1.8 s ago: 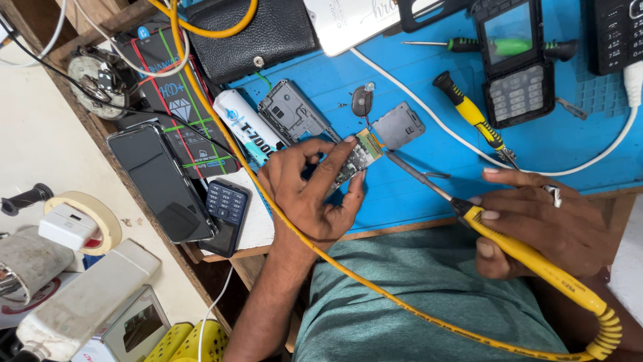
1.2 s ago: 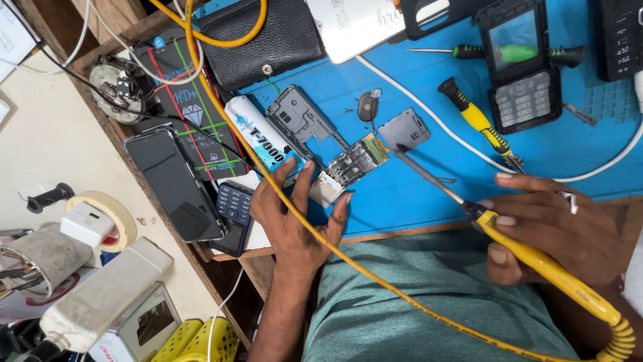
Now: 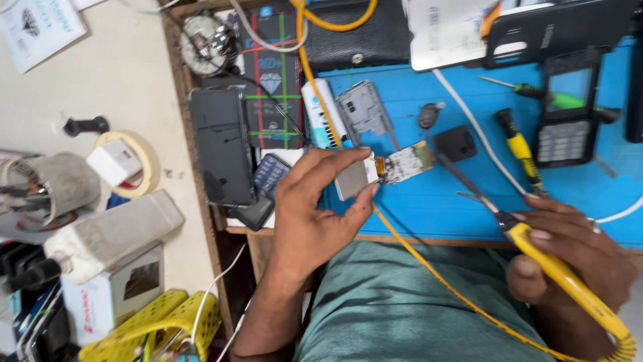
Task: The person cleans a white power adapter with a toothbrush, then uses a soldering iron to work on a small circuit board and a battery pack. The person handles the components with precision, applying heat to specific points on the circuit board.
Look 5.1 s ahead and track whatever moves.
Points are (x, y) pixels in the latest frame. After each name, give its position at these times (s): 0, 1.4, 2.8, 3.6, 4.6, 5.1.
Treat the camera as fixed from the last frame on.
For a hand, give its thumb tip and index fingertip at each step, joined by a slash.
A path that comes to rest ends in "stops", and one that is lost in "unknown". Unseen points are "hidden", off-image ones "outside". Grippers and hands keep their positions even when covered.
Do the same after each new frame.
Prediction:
yellow soldering iron: (541, 256) (540, 261) (516, 256) (525, 252) (523, 235) (539, 266)
small LCD screen with orange flex cable: (357, 177) (394, 140) (398, 139) (397, 141) hidden hidden
left hand: (370, 190)/(362, 150) (390, 150)/(393, 119) (405, 167)/(403, 137) (402, 164)/(403, 139) unknown
right hand: (517, 244)/(541, 229) (524, 248)/(545, 233) (495, 241)/(507, 232) (499, 238)/(519, 227) (514, 228)/(525, 212) (524, 254)/(541, 239)

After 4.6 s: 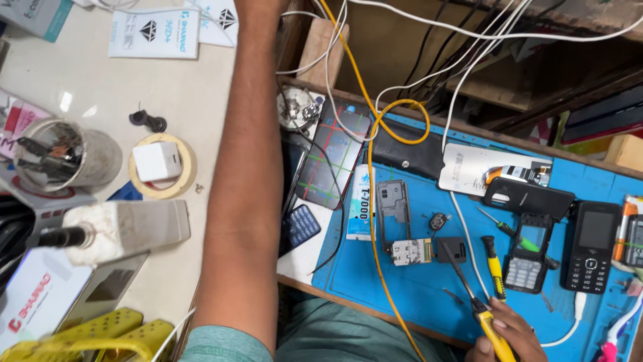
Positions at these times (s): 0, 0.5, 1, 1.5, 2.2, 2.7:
yellow soldering iron: (492, 332) (520, 353) outside (548, 355) (537, 351) (527, 347)
small LCD screen with orange flex cable: hidden hidden (448, 105) (234, 156) (234, 238) (229, 238)
right hand: (485, 325)/(497, 312) (508, 341)/(522, 331) outside (524, 342)/(544, 337) (511, 338)/(531, 337) (502, 336)/(517, 334)

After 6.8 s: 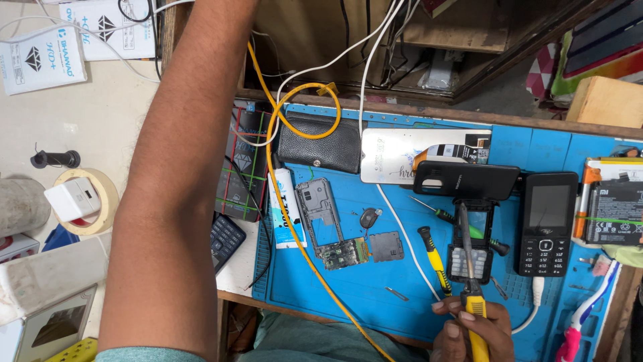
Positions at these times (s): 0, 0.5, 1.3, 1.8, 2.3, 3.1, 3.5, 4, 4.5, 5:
yellow soldering iron: (474, 317) (471, 314) (469, 337) (449, 331) (417, 338) (456, 349) (438, 359) outside (408, 359) (409, 352)
small LCD screen with orange flex cable: hidden hidden (278, 147) (287, 215) (299, 222) (310, 252) (305, 264) (306, 245) (309, 249) (311, 250)
right hand: (454, 317)/(464, 312) (449, 315)/(460, 309) (471, 349)/(477, 322) (436, 319)/(457, 306) (397, 323)/(420, 314) (444, 350)/(471, 329) (423, 353)/(448, 332) (400, 350)/(420, 339) (390, 347)/(409, 334) (389, 341)/(409, 326)

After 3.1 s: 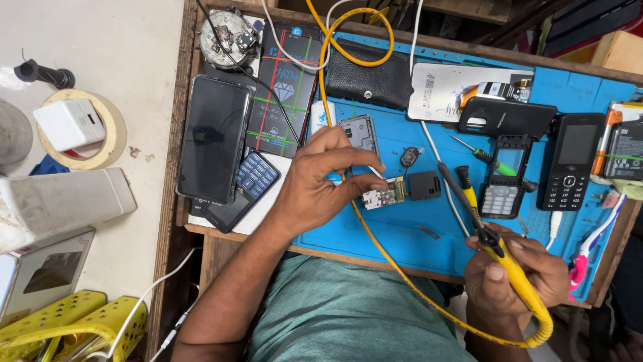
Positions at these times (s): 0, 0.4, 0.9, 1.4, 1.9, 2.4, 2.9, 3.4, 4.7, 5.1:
yellow soldering iron: (505, 263) (493, 272) (474, 279) (465, 275) (464, 269) (467, 269) (466, 271) (462, 272) stops
small LCD screen with orange flex cable: (376, 173) (364, 188) (363, 171) (365, 176) stops
left hand: (379, 187)/(375, 167) (374, 165)/(381, 175) (371, 142)/(380, 162) (376, 148)/(382, 168) stops
right hand: (496, 265)/(517, 246) (478, 268)/(500, 249) (456, 269)/(476, 256) (445, 267)/(465, 252) (443, 263)/(463, 246) (446, 262)/(464, 244) (445, 268)/(464, 248) (442, 266)/(462, 250) stops

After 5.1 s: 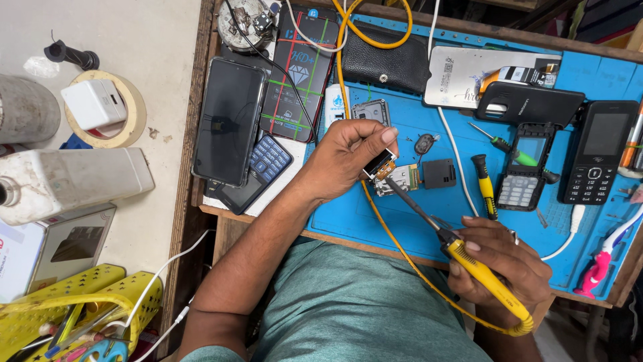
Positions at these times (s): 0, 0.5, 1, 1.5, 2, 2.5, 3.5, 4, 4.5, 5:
yellow soldering iron: (470, 263) (469, 263) (477, 259) (475, 262) (474, 263) (473, 264) (469, 269) (510, 261) (507, 254) (491, 254)
small LCD screen with orange flex cable: (378, 164) (378, 164) (377, 165) (378, 166) (378, 166) (378, 166) (376, 164) (363, 130) (362, 165) (378, 160)
left hand: (390, 133)/(394, 159) (390, 135)/(394, 159) (389, 137)/(395, 160) (390, 138)/(394, 161) (389, 136)/(394, 161) (389, 136)/(395, 162) (386, 134)/(394, 159) (374, 143)/(373, 115) (375, 190)/(372, 163) (383, 184)/(389, 139)
right hand: (452, 253)/(471, 242) (452, 253)/(469, 242) (456, 252)/(477, 236) (454, 253)/(474, 241) (454, 254)/(475, 240) (454, 252)/(473, 240) (446, 264)/(465, 250) (493, 254)/(511, 237) (494, 253)/(504, 234) (474, 249)/(489, 237)

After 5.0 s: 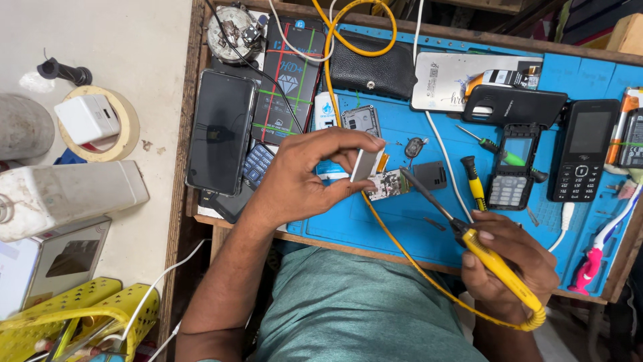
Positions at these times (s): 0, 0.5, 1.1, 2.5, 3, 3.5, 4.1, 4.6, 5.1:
yellow soldering iron: (485, 253) (476, 252) (470, 251) (468, 252) (465, 254) stops
left hand: (373, 187)/(378, 142) (370, 186)/(385, 146) (371, 190)/(384, 147) (368, 182)/(380, 136) stops
right hand: (468, 248)/(483, 236) (457, 243)/(472, 231) (450, 242)/(466, 229) (448, 244)/(464, 232) (444, 247)/(460, 233) stops

